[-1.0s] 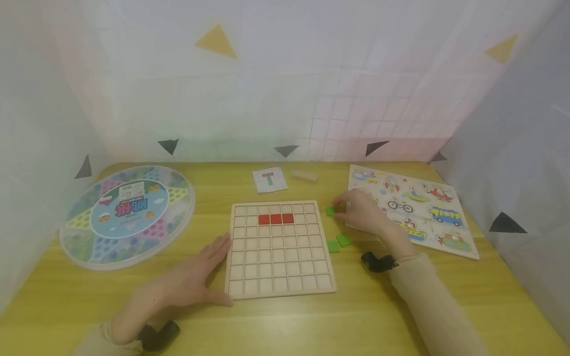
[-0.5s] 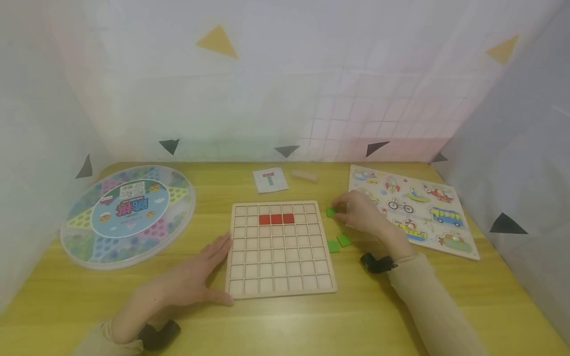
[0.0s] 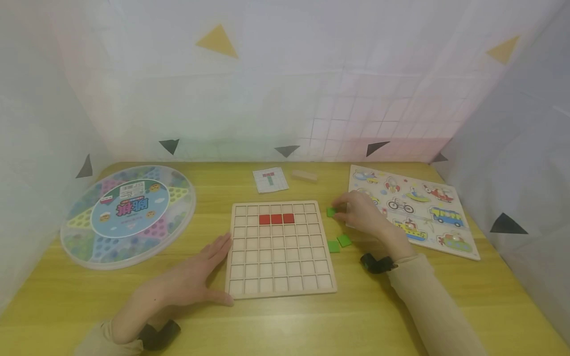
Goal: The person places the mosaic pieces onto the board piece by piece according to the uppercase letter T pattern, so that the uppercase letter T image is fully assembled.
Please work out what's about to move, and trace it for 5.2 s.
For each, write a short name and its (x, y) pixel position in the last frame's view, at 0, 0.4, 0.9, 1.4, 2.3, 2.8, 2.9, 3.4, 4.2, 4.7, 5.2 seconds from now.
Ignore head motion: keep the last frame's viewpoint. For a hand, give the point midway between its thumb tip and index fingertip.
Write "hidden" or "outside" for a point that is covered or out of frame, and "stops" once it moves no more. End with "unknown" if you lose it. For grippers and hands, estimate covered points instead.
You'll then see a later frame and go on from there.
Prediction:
green square mosaic tile: (331, 212) (331, 212) (331, 212) (331, 210) (323, 208) (313, 214) (311, 217) (305, 222) (282, 220) (276, 224) (275, 228)
right hand: (339, 211) (339, 211) (339, 211) (339, 210) (332, 209) (321, 216) (318, 217) (312, 223) (290, 220) (283, 224) (282, 228)

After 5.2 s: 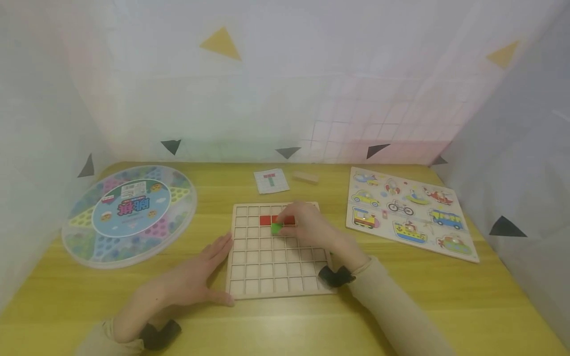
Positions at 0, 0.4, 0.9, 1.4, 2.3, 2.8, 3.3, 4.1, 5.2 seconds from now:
right hand: (283, 229) (284, 231) (284, 231) (284, 232) (284, 231) (284, 232) (293, 219) (342, 223) (349, 240)

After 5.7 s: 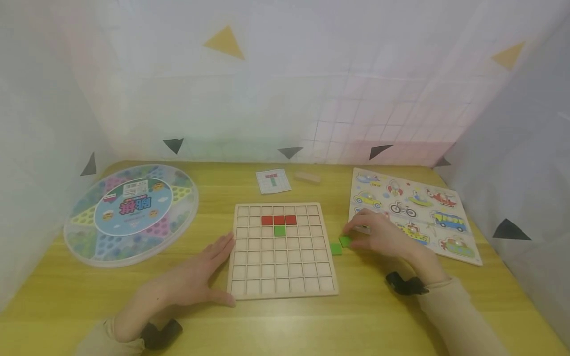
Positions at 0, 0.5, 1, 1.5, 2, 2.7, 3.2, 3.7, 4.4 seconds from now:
green square mosaic tile: (346, 242) (344, 241) (343, 239) (343, 237) (342, 234) (303, 232) (279, 228) (280, 230) (278, 238)
right hand: (351, 241) (350, 241) (350, 239) (351, 237) (350, 234) (310, 231) (286, 230) (286, 233) (286, 240)

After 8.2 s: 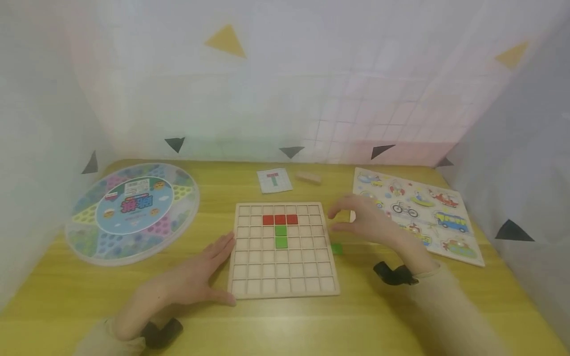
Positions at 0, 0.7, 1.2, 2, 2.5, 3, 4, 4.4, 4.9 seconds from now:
right hand: (334, 224) (355, 228) (353, 231) (344, 248) (344, 250) (344, 251) (344, 251) (348, 246) (343, 245)

